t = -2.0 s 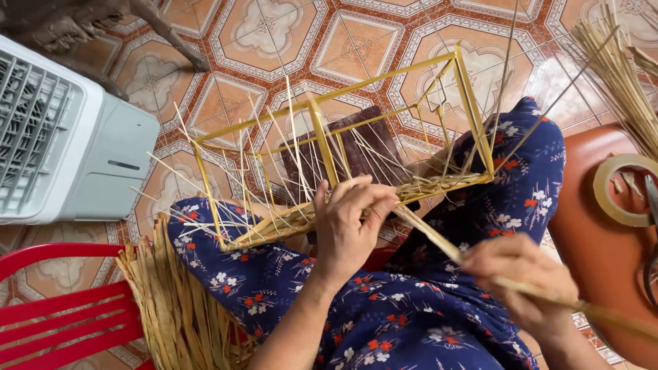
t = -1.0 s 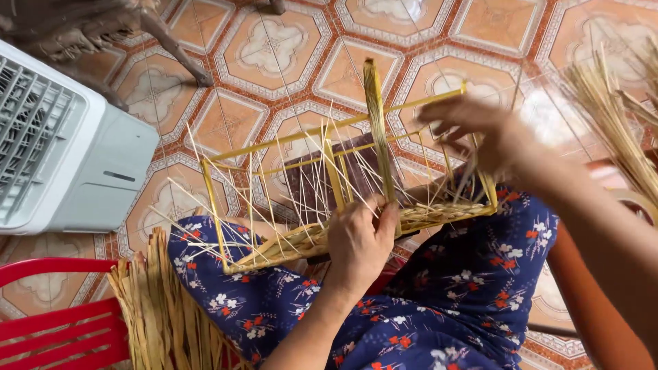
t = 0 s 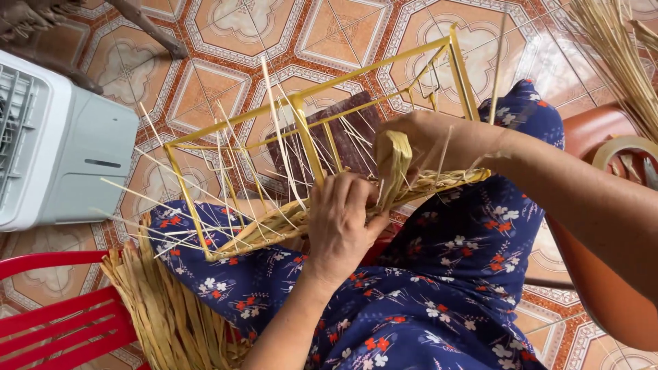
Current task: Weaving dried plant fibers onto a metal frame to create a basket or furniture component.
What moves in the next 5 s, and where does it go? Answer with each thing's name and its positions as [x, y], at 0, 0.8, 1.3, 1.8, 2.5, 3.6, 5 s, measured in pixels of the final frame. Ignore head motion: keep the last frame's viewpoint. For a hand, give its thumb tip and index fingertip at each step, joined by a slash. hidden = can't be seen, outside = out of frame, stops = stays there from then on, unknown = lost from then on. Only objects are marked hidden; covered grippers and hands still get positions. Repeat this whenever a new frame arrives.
flat dried fiber strip: [396, 159] [394, 158] [389, 153] [437, 284] [390, 290] [396, 118] [387, 167]
left hand: [388, 209]/[371, 197] [382, 206]/[371, 204] [383, 199]/[377, 196] [382, 199]/[370, 198] [402, 219]/[394, 208] [397, 203]/[391, 197] [391, 203]/[379, 191]
right hand: [394, 176]/[382, 159] [404, 166]/[384, 153] [411, 221]/[399, 218] [472, 263]/[439, 257] [404, 305]/[394, 310] [404, 94]/[392, 92] [400, 200]/[392, 193]

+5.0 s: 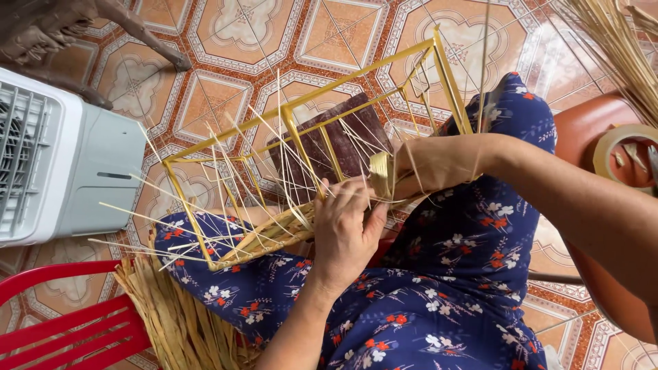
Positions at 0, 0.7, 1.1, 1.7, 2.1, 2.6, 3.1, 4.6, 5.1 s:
flat dried fiber strip: [380, 170] [386, 157] [430, 282] [448, 235] [411, 261] [345, 101] [377, 113] [385, 175] [386, 170]
left hand: [386, 205]/[373, 194] [384, 196]/[376, 191] [389, 194]/[377, 195] [386, 200]/[388, 196] [393, 212]/[384, 205] [376, 191]/[369, 191] [390, 202]/[371, 185] [389, 205]/[383, 193] [391, 200]/[378, 197]
right hand: [395, 202]/[387, 195] [404, 205]/[410, 204] outside [470, 246]/[458, 263] [429, 253]/[406, 262] [431, 187]/[395, 190] [372, 135]/[362, 131] [445, 127]/[433, 125] [407, 202]/[402, 207]

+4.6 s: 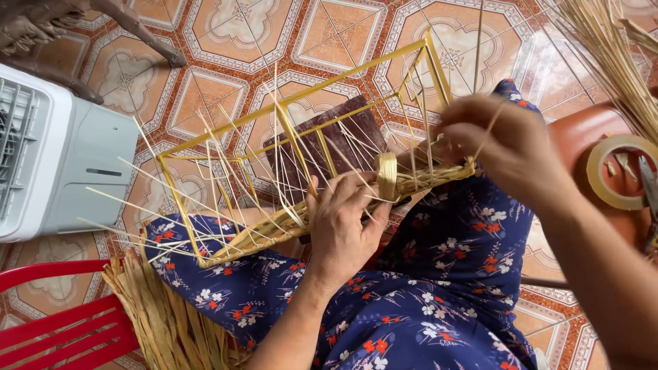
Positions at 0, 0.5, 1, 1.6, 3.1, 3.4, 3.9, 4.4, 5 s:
yellow metal basket frame with thin spokes: [311, 157] [318, 158] [316, 158] [308, 162] [309, 169] [310, 167] [302, 168] [304, 164] [307, 163]
flat dried fiber strip: [387, 175] [387, 168] [387, 177] [405, 218] [365, 113] [399, 118] [401, 170] [386, 171] [393, 171]
left hand: [390, 205]/[384, 192] [392, 200]/[378, 197] [393, 198]/[378, 189] [388, 192]/[372, 195] [383, 180]/[384, 183] [396, 213]/[392, 181] [407, 205]/[396, 198] [407, 202]/[381, 190] [397, 209]/[388, 199]
right hand: [450, 127]/[438, 124] [407, 201]/[402, 206] [407, 213]/[401, 219] [412, 228]/[405, 245] [395, 169]/[370, 146] [389, 113]/[397, 104] [408, 186]/[406, 173] [397, 185]/[406, 172] [410, 174]/[404, 163]

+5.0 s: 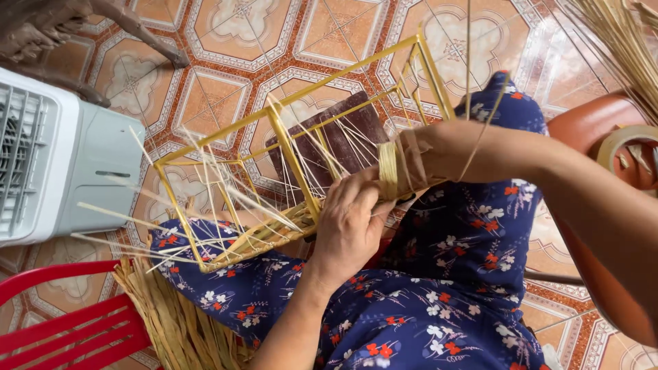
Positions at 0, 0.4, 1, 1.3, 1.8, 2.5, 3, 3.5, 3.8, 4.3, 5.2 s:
flat dried fiber strip: [389, 166] [386, 157] [429, 225] [447, 212] [435, 247] [398, 120] [414, 108] [412, 142] [408, 164] [398, 167] [393, 163]
left hand: [393, 203]/[383, 194] [389, 186]/[383, 187] [398, 181]/[385, 184] [391, 184]/[389, 168] [401, 199]/[394, 191] [394, 180]/[387, 183] [398, 162]/[400, 163] [407, 199]/[399, 187] [406, 198]/[397, 188] [402, 190]/[386, 182] [394, 190]/[386, 188]
right hand: [405, 169]/[400, 158] [416, 200]/[405, 205] [468, 254]/[454, 243] [438, 213]/[448, 232] [444, 225]/[422, 226] [421, 200]/[412, 195] [412, 168]/[396, 145] [416, 138]/[413, 145] [418, 170]/[410, 159] [401, 178]/[388, 159] [414, 205]/[407, 202]

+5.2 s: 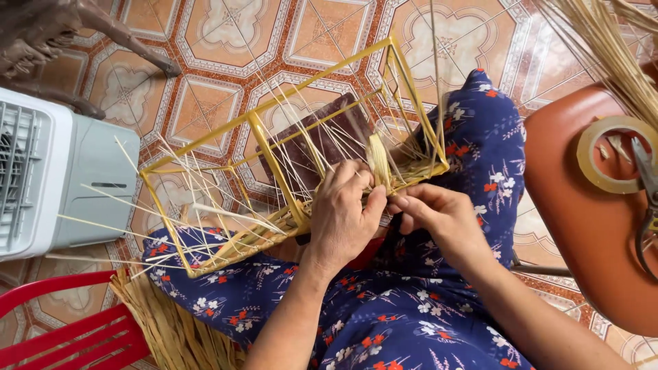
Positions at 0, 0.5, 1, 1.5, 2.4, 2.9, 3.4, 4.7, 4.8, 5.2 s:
flat dried fiber strip: [379, 162] [405, 235] [440, 229] [357, 134] [390, 160] [393, 164] [384, 175] [442, 218] [439, 213] [433, 203]
left hand: [381, 188]/[373, 187] [383, 185]/[371, 190] [378, 186]/[379, 188] [386, 186]/[382, 179] [400, 195]/[385, 181] [397, 196]/[381, 176] [400, 191]/[372, 168] [387, 178]/[372, 165] [390, 178]/[377, 167] [392, 187]/[391, 185]
right hand: [403, 202]/[396, 200] [444, 270]/[437, 273] [455, 234]/[445, 259] [478, 143]/[457, 137] [399, 169]/[405, 163] [401, 177]/[398, 160] [392, 171]/[397, 163] [497, 244]/[494, 243] [485, 213]/[471, 208] [452, 206]/[446, 224]

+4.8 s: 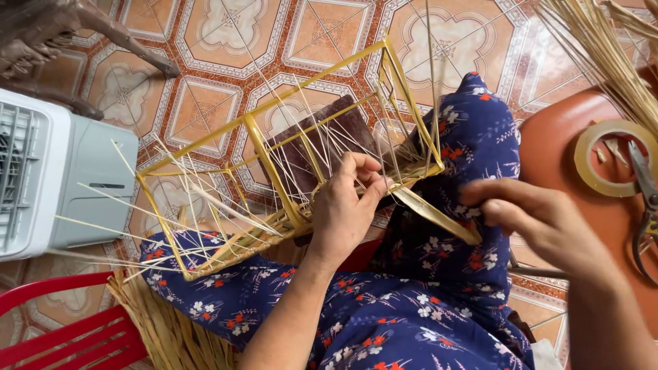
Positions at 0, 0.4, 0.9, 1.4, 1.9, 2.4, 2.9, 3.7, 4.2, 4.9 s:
flat dried fiber strip: [435, 214] [429, 204] [391, 180] [398, 137] [391, 161] [398, 174] [398, 173] [403, 166] [437, 199] [425, 177]
left hand: [386, 179]/[373, 169] [387, 189]/[386, 187] [392, 188]/[386, 187] [396, 160]/[388, 176] [405, 195]/[385, 182] [415, 190]/[385, 170] [400, 197]/[389, 172] [395, 177]/[399, 183] [404, 174]/[389, 183] [414, 188]/[404, 180]
right hand: [480, 214]/[466, 209] [447, 207]/[442, 225] [416, 189]/[410, 161] [422, 191]/[414, 179] [401, 149]/[385, 131] [406, 167]/[411, 159] [413, 175]/[417, 173] [410, 193]/[420, 188] [469, 205]/[450, 185] [452, 162]/[439, 137]

